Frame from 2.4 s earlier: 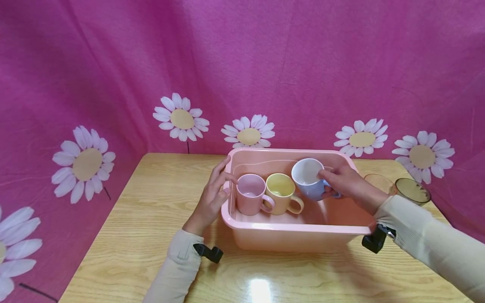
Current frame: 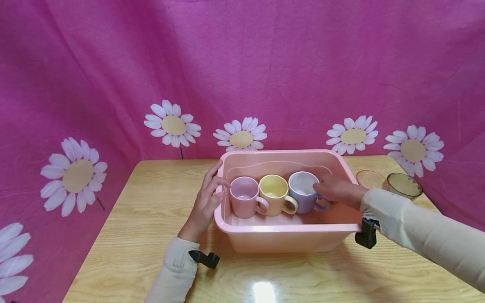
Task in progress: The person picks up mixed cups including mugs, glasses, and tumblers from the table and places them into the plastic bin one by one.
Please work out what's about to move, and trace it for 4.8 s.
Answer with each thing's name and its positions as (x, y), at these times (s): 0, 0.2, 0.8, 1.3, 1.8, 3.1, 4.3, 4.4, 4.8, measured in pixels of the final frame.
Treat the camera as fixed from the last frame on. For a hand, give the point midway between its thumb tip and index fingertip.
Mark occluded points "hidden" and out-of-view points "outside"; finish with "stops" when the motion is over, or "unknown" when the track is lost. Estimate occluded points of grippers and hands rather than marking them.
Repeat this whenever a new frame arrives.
right hand: (310, 184) (313, 188) (304, 182) (299, 186) (298, 184) (302, 176) (312, 170) (314, 168) (323, 164)

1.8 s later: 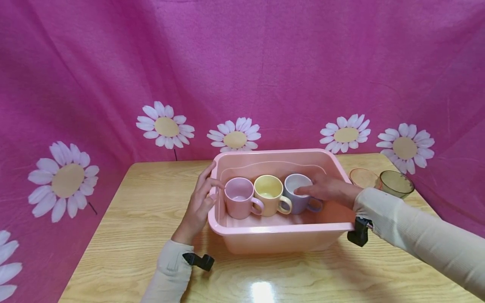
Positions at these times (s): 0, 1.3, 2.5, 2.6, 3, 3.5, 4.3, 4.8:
right hand: (292, 184) (296, 175) (305, 169) (307, 168) (316, 163) (332, 163) (350, 164) (353, 172)

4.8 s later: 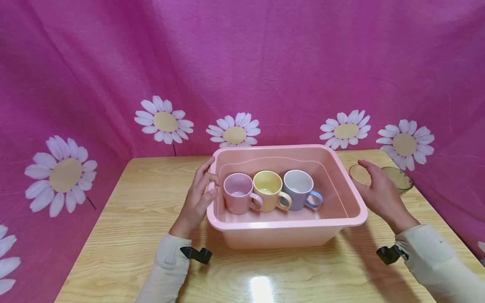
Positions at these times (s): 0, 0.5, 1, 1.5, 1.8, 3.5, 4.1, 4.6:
right hand: (352, 169) (353, 177) (349, 179) (348, 175) (346, 174) unknown

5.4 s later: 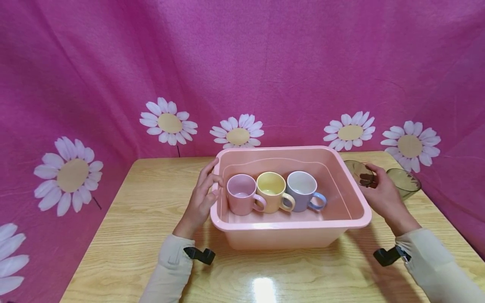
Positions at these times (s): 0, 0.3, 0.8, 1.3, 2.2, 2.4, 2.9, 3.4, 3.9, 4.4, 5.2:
smoky gray glass tumbler: (357, 173) (360, 174) (361, 173) (367, 176) (378, 169) (377, 167) (378, 160) (368, 158) (352, 159) (333, 161) (312, 165)
right hand: (357, 172) (359, 172) (362, 170) (367, 172) (379, 163) (379, 162) (377, 159) (368, 155) (354, 157) (333, 155) (310, 162)

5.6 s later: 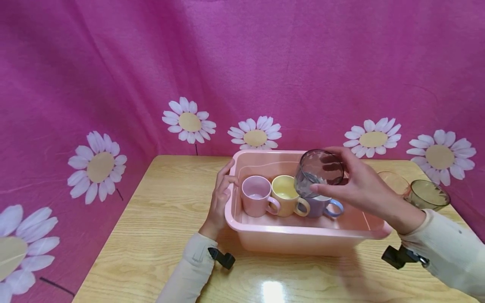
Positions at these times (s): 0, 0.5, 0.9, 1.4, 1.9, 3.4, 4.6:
smoky gray glass tumbler: (319, 173) (306, 176) (297, 177) (285, 182) (276, 188) (257, 198) (259, 209)
right hand: (316, 169) (305, 173) (297, 174) (284, 179) (274, 184) (255, 196) (259, 207)

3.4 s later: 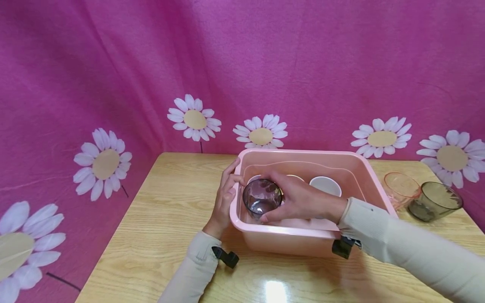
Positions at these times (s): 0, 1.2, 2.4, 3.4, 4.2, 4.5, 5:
smoky gray glass tumbler: (262, 199) (264, 209) (265, 215) (268, 217) (265, 215) stops
right hand: (261, 196) (264, 207) (264, 212) (269, 213) (267, 211) (267, 210) (265, 208)

